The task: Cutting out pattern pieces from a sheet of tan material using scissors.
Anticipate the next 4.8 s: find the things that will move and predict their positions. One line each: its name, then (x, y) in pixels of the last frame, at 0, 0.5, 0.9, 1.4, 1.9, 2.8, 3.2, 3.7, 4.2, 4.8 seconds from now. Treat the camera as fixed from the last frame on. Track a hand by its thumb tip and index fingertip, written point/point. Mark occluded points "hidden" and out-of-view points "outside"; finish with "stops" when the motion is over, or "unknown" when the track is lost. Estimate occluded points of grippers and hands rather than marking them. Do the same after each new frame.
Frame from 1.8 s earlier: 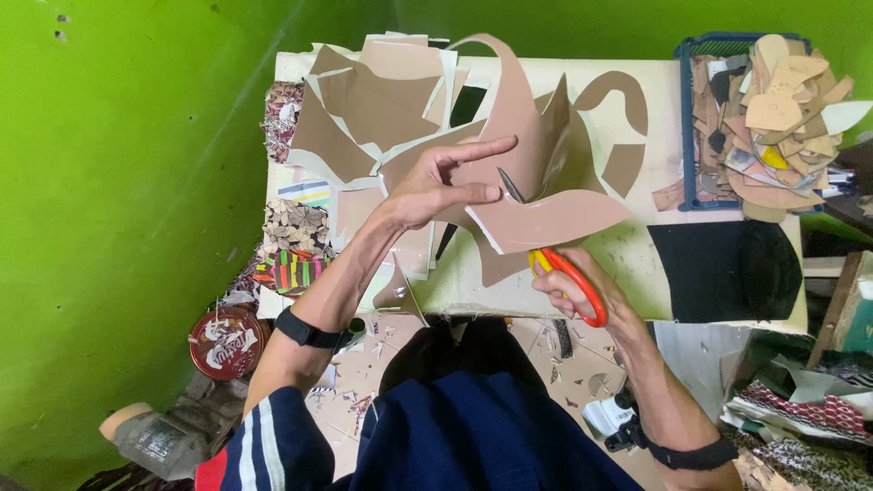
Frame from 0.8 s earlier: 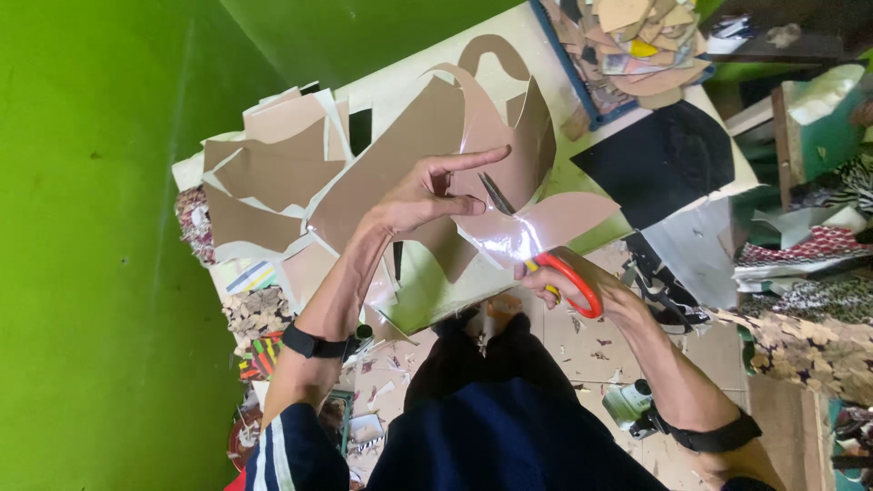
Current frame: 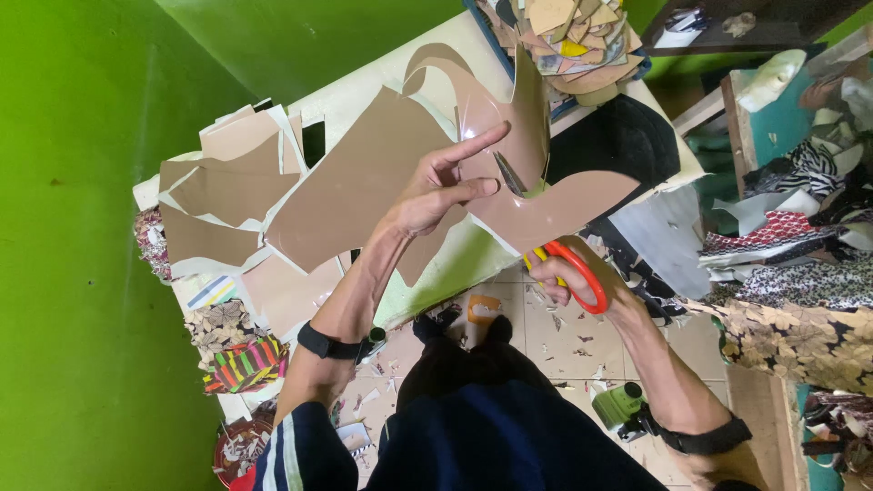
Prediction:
scissors with orange and yellow handles: (543, 243) (538, 236) (512, 232) (461, 236) (390, 264) (355, 303) (360, 307) (333, 297) (295, 275) (290, 257)
curved glossy tan pattern piece: (505, 202) (495, 195) (480, 199) (414, 212) (338, 250) (332, 287) (334, 290) (295, 284) (226, 265) (214, 255)
left hand: (495, 195)/(501, 130) (485, 194)/(480, 131) (465, 194)/(448, 131) (395, 201)/(368, 153) (325, 250)/(279, 211) (325, 285)/(310, 261) (325, 285)/(308, 261) (284, 274)/(260, 250) (213, 255)/(169, 220) (202, 241)/(150, 200)
right hand: (536, 270)/(536, 273) (530, 267)/(535, 273) (510, 266)/(523, 271) (465, 272)/(475, 271) (385, 290)/(400, 284) (349, 318)/(365, 321) (351, 319)/(368, 323) (321, 314)/(339, 316) (280, 294)/(302, 292) (271, 280)/(306, 275)

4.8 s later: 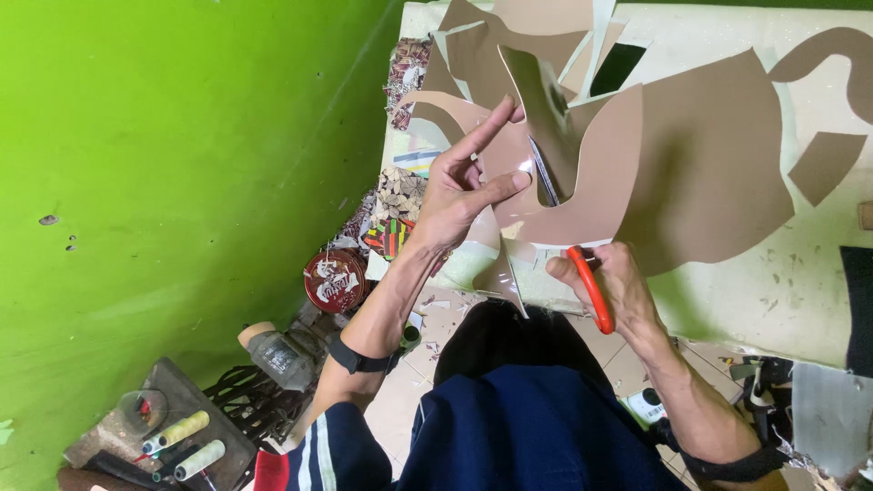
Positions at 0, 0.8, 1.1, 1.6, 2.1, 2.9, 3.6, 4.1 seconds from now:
scissors with orange and yellow handles: (572, 247) (580, 276) (555, 247) (556, 241) (547, 208) (554, 194) stops
curved glossy tan pattern piece: (527, 211) (484, 167) (491, 174) (493, 163) (511, 140) (521, 155) (517, 153) (514, 149)
left hand: (523, 186)/(507, 104) (487, 140)/(490, 89) (500, 157)/(503, 103) (501, 154)/(503, 98) (520, 164)/(512, 98) (531, 171)/(525, 113) (527, 172)/(522, 109) (523, 170)/(518, 105)
right hand: (544, 263)/(564, 270) (588, 322)/(555, 319) (577, 265)/(543, 284) (578, 256)/(547, 277) (556, 234)/(526, 235) (550, 221)/(538, 224) (552, 225)/(538, 222) (547, 224)/(549, 226)

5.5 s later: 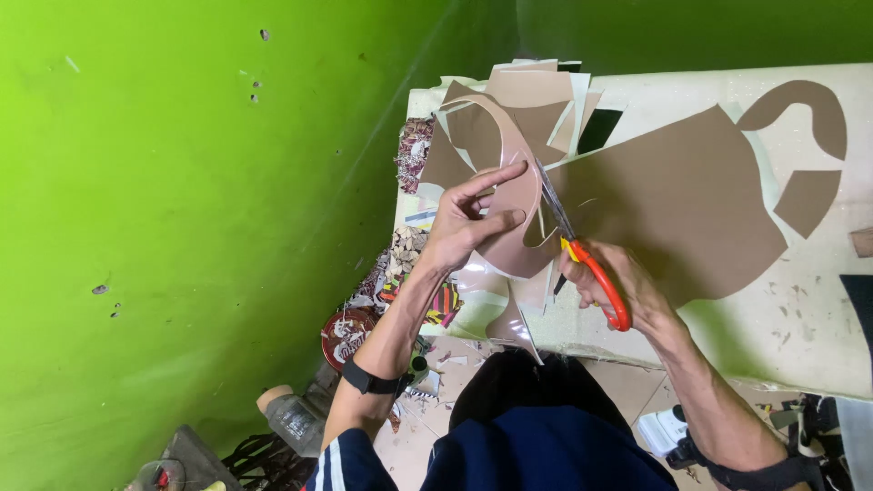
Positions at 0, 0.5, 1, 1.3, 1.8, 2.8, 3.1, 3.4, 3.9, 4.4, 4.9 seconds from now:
scissors with orange and yellow handles: (570, 241) (578, 236) (593, 242) (599, 243) (625, 256) (625, 274) (634, 277) (683, 247) (683, 229) (585, 282) (585, 277)
curved glossy tan pattern piece: (514, 202) (533, 222) (528, 210) (543, 198) (572, 213) (566, 240) (565, 245) (589, 274) (581, 221) (515, 179) (515, 191)
left hand: (516, 223)/(522, 172) (529, 241)/(549, 189) (522, 250)/(525, 204) (523, 228)/(531, 194) (515, 231)/(571, 199) (549, 237)/(573, 212) (548, 246)/(570, 219) (570, 274)/(609, 255) (577, 253)/(571, 212) (549, 228)/(521, 180) (554, 241)/(525, 190)
right hand: (563, 263)/(568, 272) (566, 260)/(571, 261) (581, 257)/(602, 286) (592, 254)/(604, 287) (631, 266)/(611, 290) (660, 283)/(606, 306) (649, 281)/(629, 312) (635, 273)/(637, 267) (614, 260)/(617, 247) (568, 308)/(576, 298) (565, 303)/(575, 290)

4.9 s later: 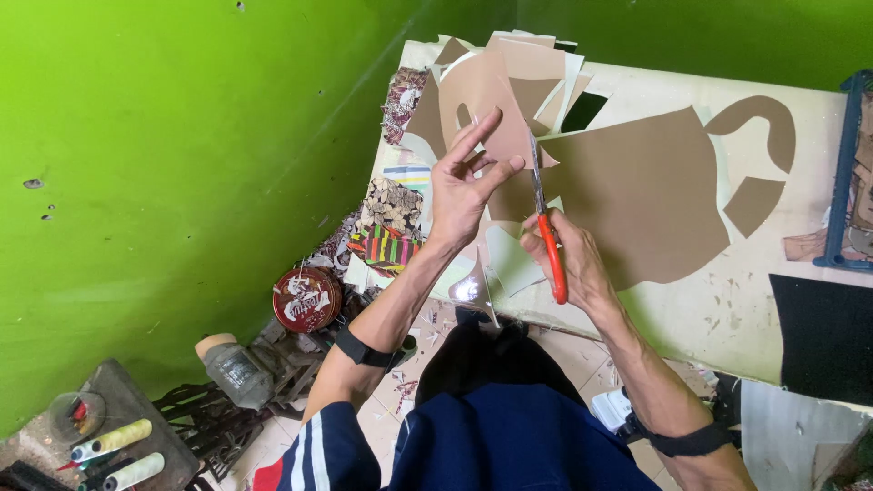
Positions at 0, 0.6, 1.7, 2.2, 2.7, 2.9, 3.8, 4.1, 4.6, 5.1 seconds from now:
scissors with orange and yellow handles: (543, 215) (538, 229) (545, 220) (549, 213) (549, 219) (551, 207) (567, 218) (556, 216) (564, 208) (581, 221)
curved glossy tan pattern piece: (488, 112) (476, 117) (482, 128) (486, 136) (476, 135) (487, 143) (495, 143) (498, 146) (509, 156) (507, 161)
left hand: (519, 169)/(498, 113) (503, 159)/(482, 102) (514, 178)/(494, 124) (519, 187)/(500, 132) (509, 176)/(487, 126) (522, 188)/(506, 136) (505, 187)/(494, 131) (506, 169)/(498, 128) (517, 183)/(517, 141) (512, 187)/(519, 144)
right hand: (520, 236)/(532, 229) (521, 255)/(530, 255) (528, 240)/(532, 241) (528, 232)/(539, 232) (530, 241)/(539, 241) (538, 226)/(539, 225) (548, 245)/(570, 256) (546, 235)/(545, 246) (547, 228)/(556, 236) (565, 247)/(600, 257)

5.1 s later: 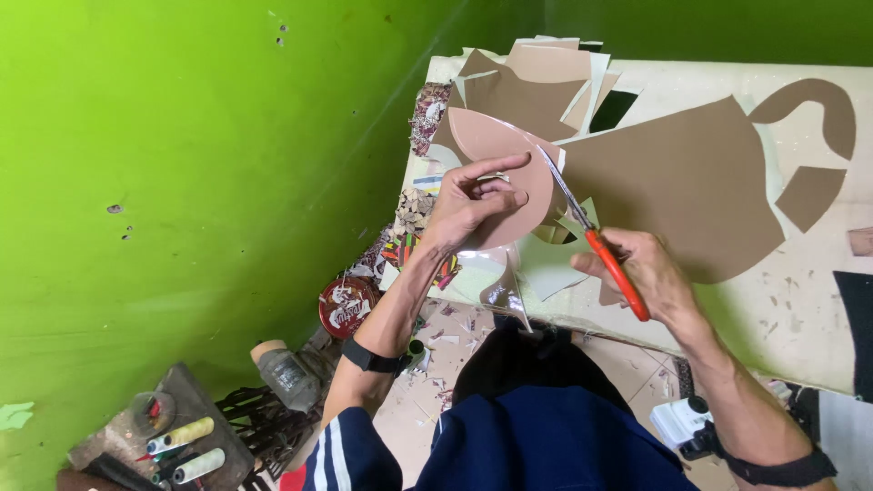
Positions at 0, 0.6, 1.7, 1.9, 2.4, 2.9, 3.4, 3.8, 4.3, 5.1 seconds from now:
scissors with orange and yellow handles: (591, 233) (580, 233) (581, 236) (582, 236) (578, 241) (571, 236) (583, 235) (630, 251) (661, 233) (567, 255)
curved glossy tan pattern piece: (511, 177) (525, 187) (543, 201) (541, 201) (542, 213) (538, 220) (538, 219) (583, 241) (617, 256) (508, 146)
left hand: (518, 203)/(523, 159) (528, 205)/(532, 162) (544, 221)/(551, 183) (540, 221)/(549, 183) (540, 230)/(546, 183) (535, 243)/(544, 198) (527, 230)/(522, 173) (522, 229)/(495, 188) (606, 259)/(613, 244) (493, 158)/(507, 140)
right hand: (574, 260)/(612, 269) (562, 257)/(574, 259) (562, 262)/(576, 260) (564, 263)/(589, 272) (561, 267)/(575, 266) (553, 261)/(577, 273) (550, 266)/(566, 263) (594, 267)/(611, 261) (640, 259)/(648, 246) (548, 273)/(563, 280)

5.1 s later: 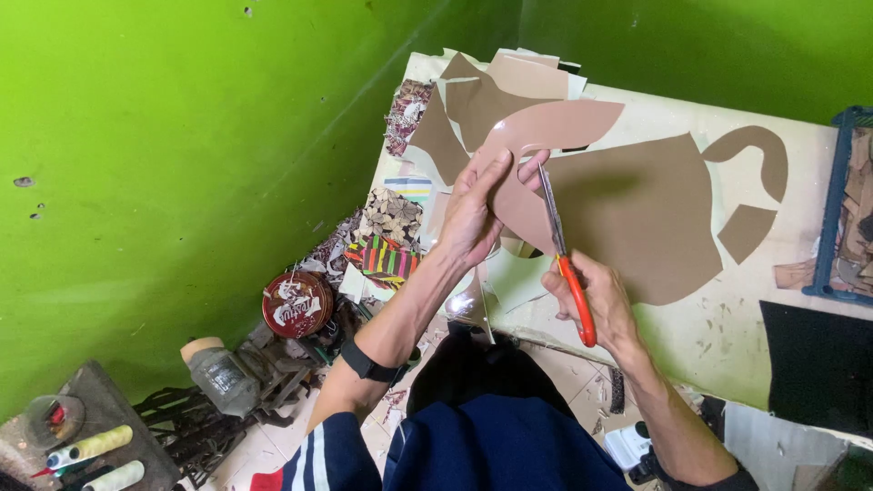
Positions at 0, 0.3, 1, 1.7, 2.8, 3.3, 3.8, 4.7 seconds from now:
scissors with orange and yellow handles: (562, 256) (557, 254) (564, 248) (566, 249) (578, 254) (575, 253) (578, 254) (583, 259)
curved glossy tan pattern piece: (516, 143) (512, 145) (520, 146) (515, 148) (532, 155) (536, 149) (534, 150) (534, 160)
left hand: (502, 154)/(514, 137) (502, 159)/(520, 145) (509, 163)/(526, 151) (509, 162)/(528, 148) (518, 164)/(540, 161) (509, 161)/(540, 161) (512, 160)/(543, 162) (517, 164)/(544, 172)
right hand: (544, 274)/(554, 281) (538, 272)/(547, 276) (542, 266)/(552, 273) (544, 267)/(573, 286) (557, 279)/(583, 282) (554, 276)/(584, 279) (557, 281)/(583, 282) (562, 282)/(585, 286)

